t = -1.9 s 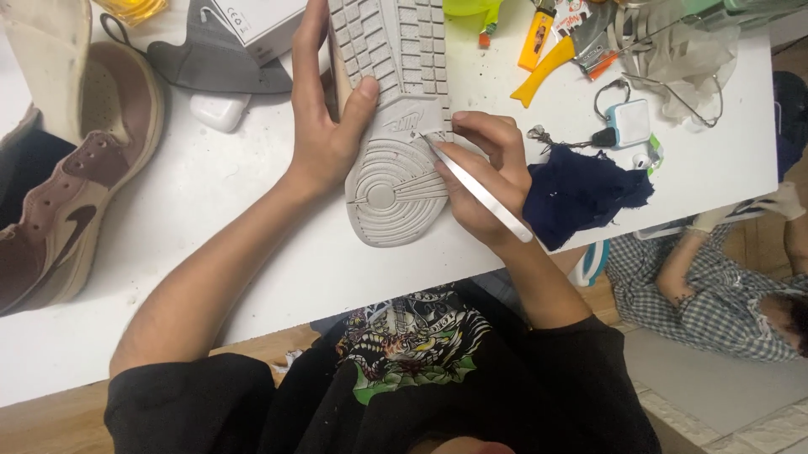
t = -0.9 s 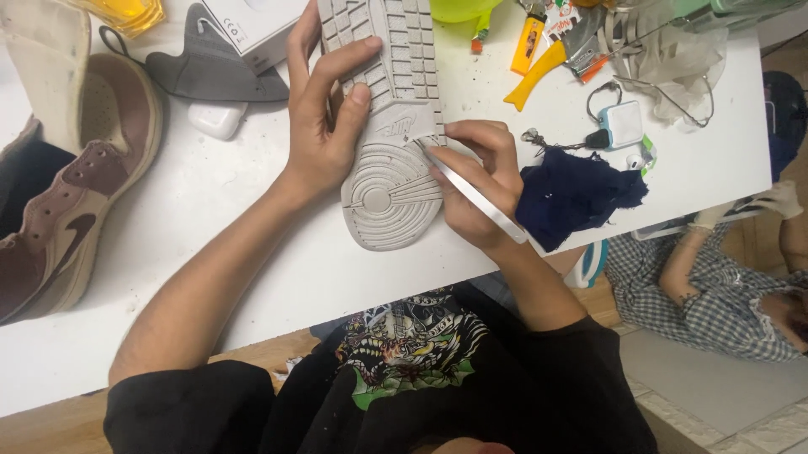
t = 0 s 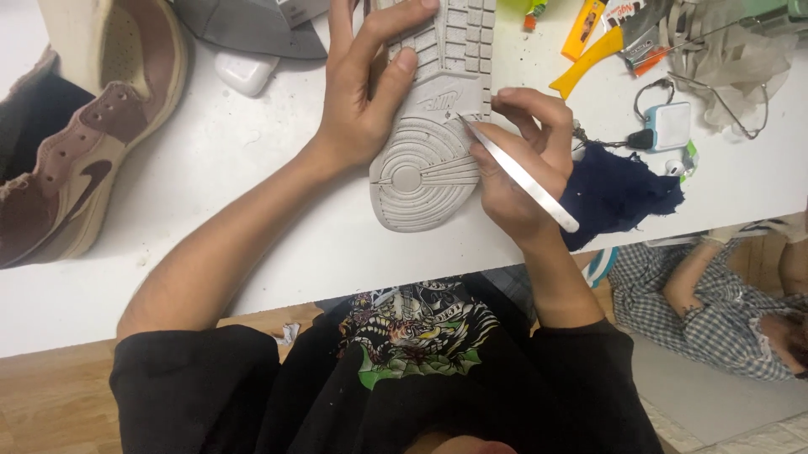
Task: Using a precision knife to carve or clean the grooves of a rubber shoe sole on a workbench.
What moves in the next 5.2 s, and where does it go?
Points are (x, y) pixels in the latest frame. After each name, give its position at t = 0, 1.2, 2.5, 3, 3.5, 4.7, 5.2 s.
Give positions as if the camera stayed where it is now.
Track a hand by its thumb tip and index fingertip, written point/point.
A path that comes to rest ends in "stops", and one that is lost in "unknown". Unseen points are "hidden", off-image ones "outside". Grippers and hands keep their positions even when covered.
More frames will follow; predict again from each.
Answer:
metal tweezers: (519, 174) (526, 160) (527, 154) (531, 158) (524, 154) (514, 180) (516, 161)

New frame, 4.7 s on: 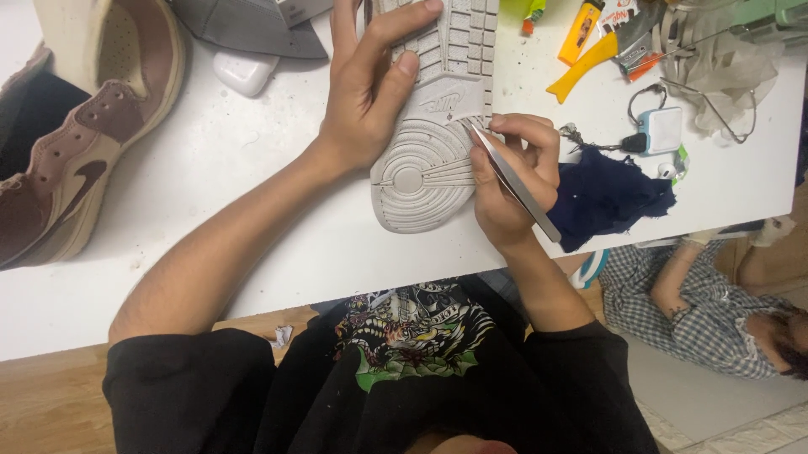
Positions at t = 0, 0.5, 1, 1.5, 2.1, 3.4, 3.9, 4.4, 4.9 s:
metal tweezers: (515, 182) (517, 163) (509, 179) (510, 172) (507, 179) (527, 205) (527, 179) (511, 173) (516, 193)
right hand: (480, 146)/(480, 131) (483, 138)/(483, 115) (476, 147)/(476, 123) (478, 141)/(494, 112) (478, 144)/(494, 117) (498, 168)/(491, 156) (486, 147)/(475, 139) (469, 142)/(459, 129) (480, 158)/(481, 147)

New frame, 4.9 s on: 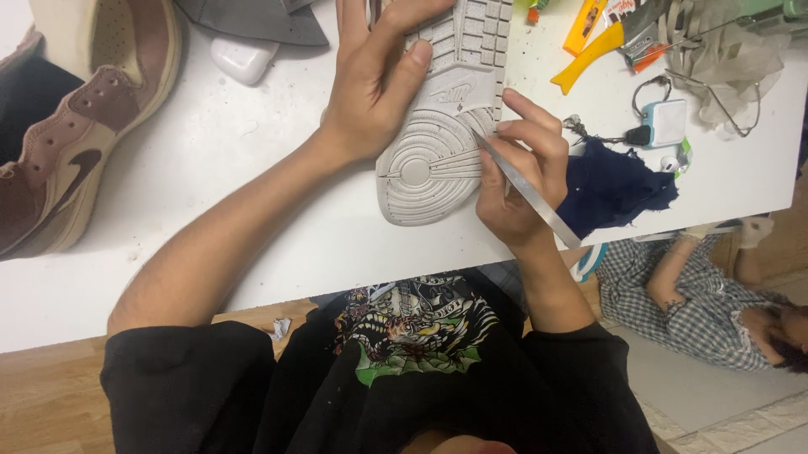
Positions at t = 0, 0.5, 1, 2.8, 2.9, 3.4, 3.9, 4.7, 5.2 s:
metal tweezers: (524, 187) (549, 187) (597, 144) (540, 162) (537, 163) (550, 168) (573, 142) (643, 146) (595, 179)
left hand: (420, 44)/(444, 4) (422, 42)/(446, 3) (416, 39)/outside (414, 43)/(439, 1) (415, 43)/(437, 1) (415, 44)/(440, 1) (416, 43)/outside (415, 44)/outside (408, 42)/(424, 3)
right hand: (488, 151)/(488, 140) (504, 154)/(499, 154) (522, 139)/(502, 144) (489, 140)/(479, 117) (483, 140)/(472, 112) (495, 143)/(480, 130) (508, 140)/(489, 136) (569, 161)/(550, 164) (593, 190)/(621, 208)

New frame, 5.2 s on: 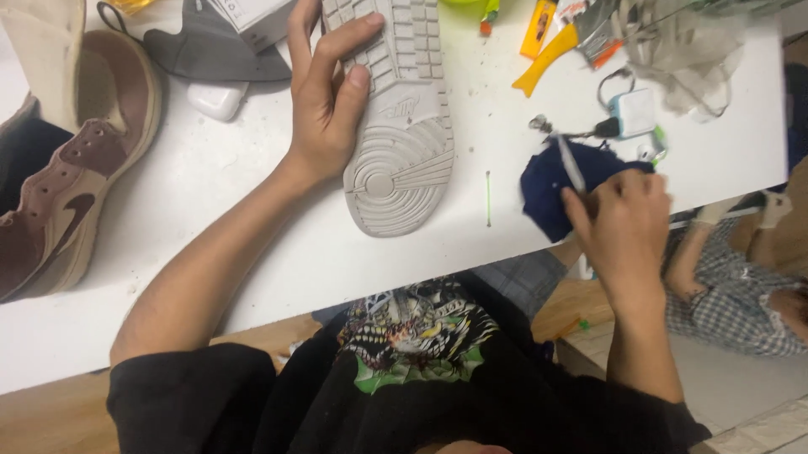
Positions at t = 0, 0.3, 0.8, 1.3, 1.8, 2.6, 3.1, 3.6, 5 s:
metal tweezers: (572, 168) (575, 158) (574, 166) (574, 166) (574, 166) (574, 166) (574, 166) (574, 166) (649, 150)
thin green swab stick: (489, 198) (489, 198) (493, 188) (465, 155) (455, 158) (474, 160) (464, 169) (452, 151) (520, 128)
right hand: (577, 178)/(608, 194) (590, 161)/(613, 158) (533, 196)/(524, 214) (475, 153)/(486, 162) (464, 150)/(481, 170) (457, 149)/(489, 173) (455, 148)/(465, 170) (450, 151)/(460, 164) (607, 156)/(614, 152)

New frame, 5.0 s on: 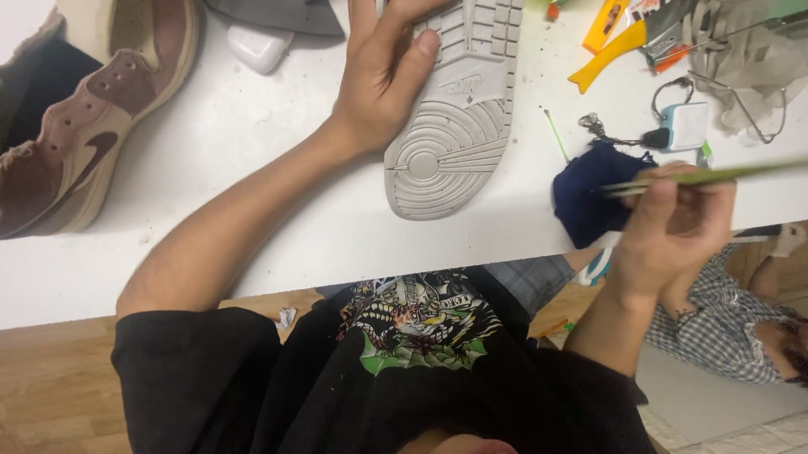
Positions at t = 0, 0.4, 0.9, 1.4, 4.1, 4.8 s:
sneaker with gray rubber sole: (458, 83) (462, 82) (466, 80) (471, 78) hidden (513, 89)
metal tweezers: (701, 177) (527, 196) (476, 246) (505, 232) (523, 255) (592, 224)
right hand: (654, 177)/(661, 174) (495, 180)/(503, 171) (457, 223)/(464, 223) (483, 202)/(491, 191) (509, 223)/(498, 225) (575, 197)/(577, 193)

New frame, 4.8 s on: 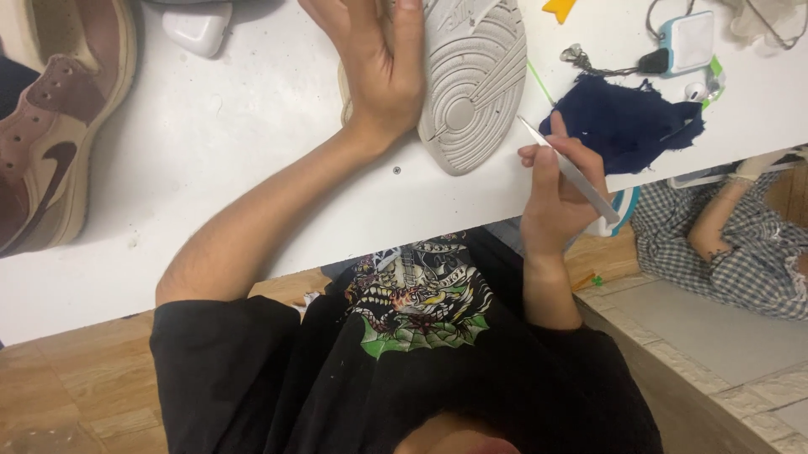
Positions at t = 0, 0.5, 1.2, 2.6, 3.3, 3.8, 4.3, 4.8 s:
sneaker with gray rubber sole: (462, 33) (459, 27) (452, 15) (454, 15) (449, 14) (451, 17) (453, 18) (461, 26)
metal tweezers: (571, 172) (555, 153) (586, 145) (582, 193) (563, 168) (567, 175) (558, 172) (549, 168)
left hand: outside outside outside outside (414, 0)/outside stops
right hand: (550, 145)/(552, 140) (532, 137)/(527, 122) (570, 129)/(563, 124) (563, 174)/(560, 155) (536, 143)/(535, 127) (520, 136)/(529, 131) (529, 127)/(530, 123) (515, 136)/(512, 137)

